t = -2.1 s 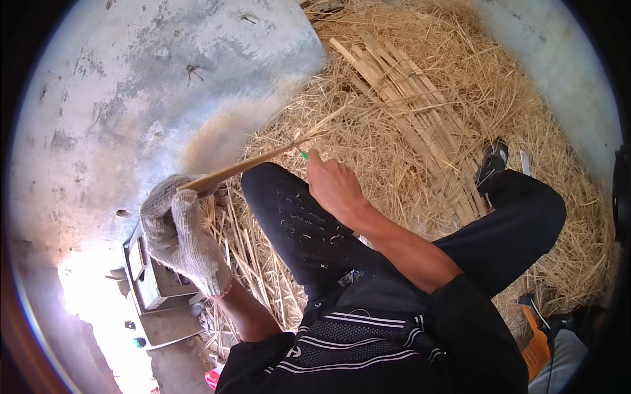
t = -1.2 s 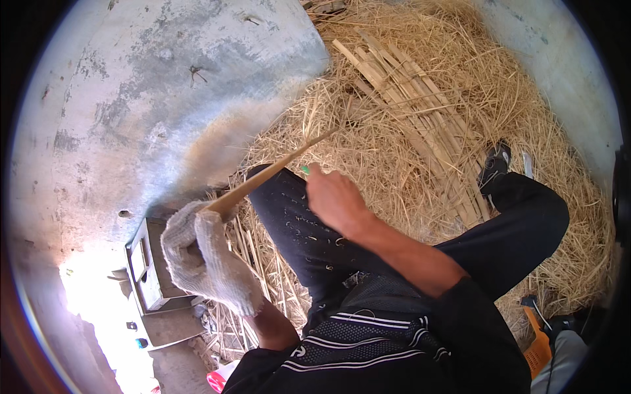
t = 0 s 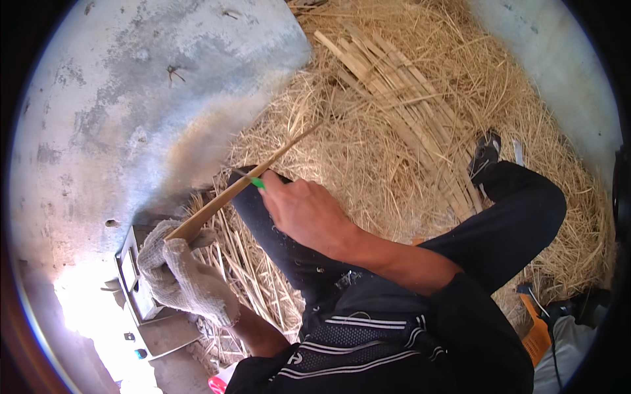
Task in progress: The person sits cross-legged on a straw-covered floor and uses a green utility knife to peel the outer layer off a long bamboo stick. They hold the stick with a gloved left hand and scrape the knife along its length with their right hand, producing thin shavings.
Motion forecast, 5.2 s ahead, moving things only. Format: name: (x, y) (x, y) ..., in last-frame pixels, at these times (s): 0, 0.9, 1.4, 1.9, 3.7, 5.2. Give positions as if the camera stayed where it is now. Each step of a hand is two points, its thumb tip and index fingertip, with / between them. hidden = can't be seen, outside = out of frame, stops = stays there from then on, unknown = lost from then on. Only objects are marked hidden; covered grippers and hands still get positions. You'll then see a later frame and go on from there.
green-handled utility knife: (257, 183) (296, 149) (250, 198) (273, 176) (288, 165) (304, 160)
left hand: (167, 237)/(167, 233) (179, 229)/(175, 221) (182, 239)/(175, 231) (186, 236)/(180, 226) (172, 232)/(179, 234) (194, 252)/(191, 241)
right hand: (266, 194)/(273, 186) (293, 156)/(298, 157) (261, 209)/(271, 201) (282, 188)/(291, 181) (280, 185)/(288, 180) (304, 166)/(308, 171)

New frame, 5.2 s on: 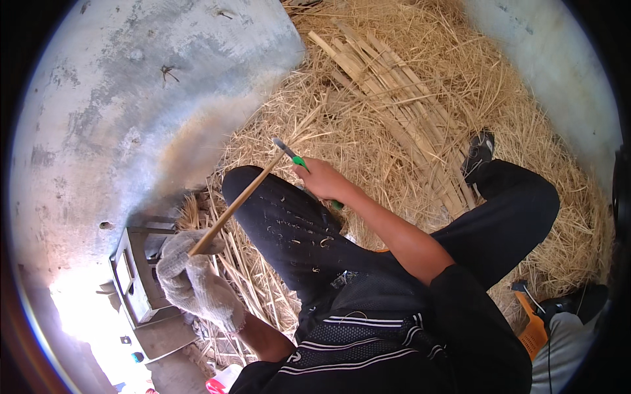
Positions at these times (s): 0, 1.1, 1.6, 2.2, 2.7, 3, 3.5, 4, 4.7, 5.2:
long bamboo stick: (255, 183) (306, 204) (303, 199) (272, 206) (242, 211) (233, 194) (242, 191) (244, 187) (255, 192) (247, 193)
green-handled utility knife: (299, 162) (323, 185) (327, 239) (314, 180) (272, 251) (265, 205) (256, 211) (273, 188) (317, 145) (259, 205)
left hand: (192, 256)/(188, 245) (313, 309)/(302, 300) (318, 307)/(303, 296) (268, 266)/(256, 266) (202, 286)/(199, 269) (180, 257)/(183, 247) (189, 246)/(182, 236) (193, 244)/(190, 233) (225, 231)/(218, 224) (167, 258)/(168, 254)
right hand: (298, 169)/(303, 173) (325, 204)/(330, 194) (331, 251)/(330, 239) (317, 186)/(324, 180) (277, 255)/(279, 240) (272, 216)/(282, 212) (267, 216)/(280, 212) (277, 198)/(289, 193) (321, 154)/(324, 149) (264, 207)/(272, 195)

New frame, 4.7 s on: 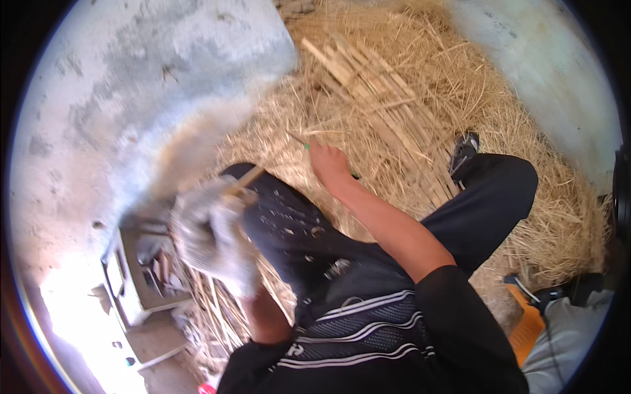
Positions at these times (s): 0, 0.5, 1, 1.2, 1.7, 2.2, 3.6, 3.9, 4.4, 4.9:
long bamboo stick: (256, 171) (250, 172) (267, 161) (253, 163) (243, 173) (252, 170) (242, 170) stops
green-handled utility knife: (308, 147) (256, 193) (307, 164) (276, 169) (259, 181) (292, 169) (300, 159) (271, 170) (245, 197) (274, 174)
left hand: (228, 204)/(221, 202) (171, 230)/(172, 228) (194, 214)/(195, 208) (183, 212)/(181, 211) (182, 224)/(176, 209) (181, 226)/(178, 204) (181, 224)/(185, 219) (178, 229)/(183, 222) (172, 232)/(177, 226) (175, 229)/(181, 227)
right hand: (312, 156)/(314, 150) (261, 194)/(268, 185) (298, 174)/(305, 171) (281, 175)/(290, 172) (269, 186)/(279, 182) (295, 178)/(299, 175) (296, 168)/(304, 167) (273, 175)/(283, 174) (249, 198)/(255, 188) (267, 184)/(278, 183)

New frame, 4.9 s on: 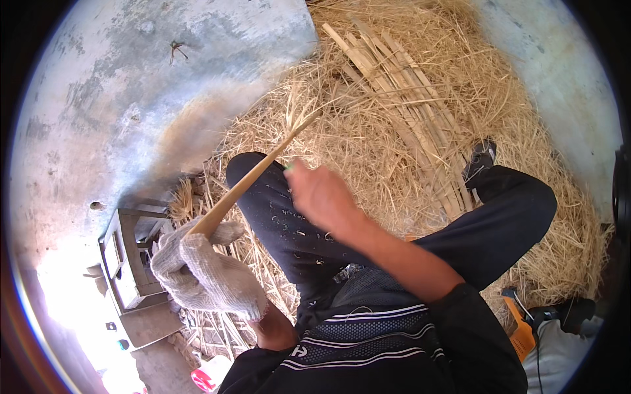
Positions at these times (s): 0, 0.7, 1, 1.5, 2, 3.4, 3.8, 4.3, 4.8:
long bamboo stick: (256, 172) (258, 173) (257, 172) (246, 176) (247, 181) (258, 173) (271, 173) (252, 167) (245, 181)
green-handled utility knife: (290, 167) (278, 163) (305, 156) (274, 179) (255, 194) (301, 157) (309, 153) (281, 165) (261, 189)
left hand: (179, 236)/(185, 232) (184, 237)/(193, 228) (183, 236)/(191, 226) (176, 237)/(185, 233) (184, 236)/(192, 236) (192, 225)/(193, 220) (206, 228)/(203, 222) (178, 225)/(183, 220) (189, 226)/(189, 224)
right hand: (282, 179)/(294, 178) (293, 168)/(297, 162) (300, 162)/(308, 160) (276, 187)/(285, 181) (265, 196)/(275, 190) (297, 165)/(305, 160) (308, 159)/(312, 154) (279, 173)/(286, 169) (267, 194)/(276, 188)

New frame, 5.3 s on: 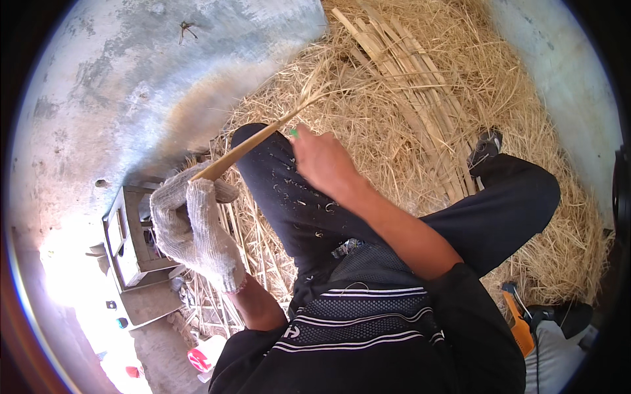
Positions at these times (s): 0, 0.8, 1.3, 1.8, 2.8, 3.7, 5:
long bamboo stick: (260, 136) (264, 135) (263, 136) (261, 142) (256, 162) (256, 145) (247, 163)
green-handled utility knife: (294, 133) (297, 132) (304, 131) (290, 135) (239, 198) (287, 137) (267, 163)
left hand: (194, 184)/(194, 181) (197, 181)/(197, 179) (191, 185)/(194, 178) (193, 186)/(194, 181) (154, 255)/(165, 253) (193, 195)/(196, 200) (150, 231)/(156, 233)
right hand: (288, 146)/(293, 136) (288, 141)/(294, 137) (300, 138)/(308, 139) (290, 142)/(297, 138) (244, 209)/(246, 194) (296, 147)/(297, 138) (280, 171)/(289, 164)

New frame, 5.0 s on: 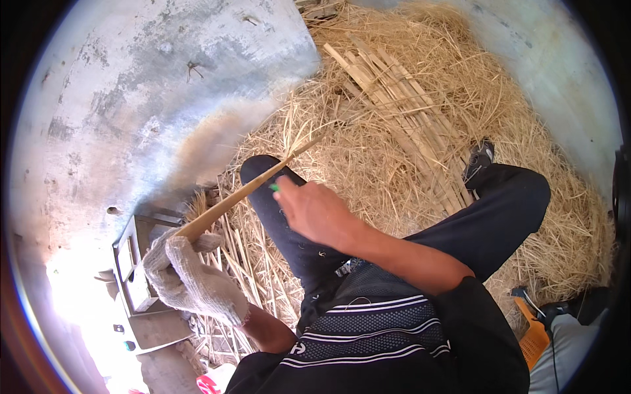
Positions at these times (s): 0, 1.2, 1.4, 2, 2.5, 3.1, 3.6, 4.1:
green-handled utility knife: (274, 187) (250, 213) (295, 174) (285, 178) (282, 177) (252, 224) (255, 210) (260, 197)
left hand: (173, 235)/(177, 238) (182, 228)/(192, 237) (176, 230)/(180, 224) (177, 234)/(181, 227) (181, 228)/(183, 226) (187, 232)/(189, 229) (188, 231)/(192, 230) (183, 225)/(187, 223)
right hand: (286, 193)/(294, 188) (249, 222)/(258, 208) (289, 183)/(300, 181) (287, 187)/(294, 181) (282, 188)/(291, 186) (260, 227)/(271, 219) (262, 215)/(272, 208) (265, 202)/(275, 197)

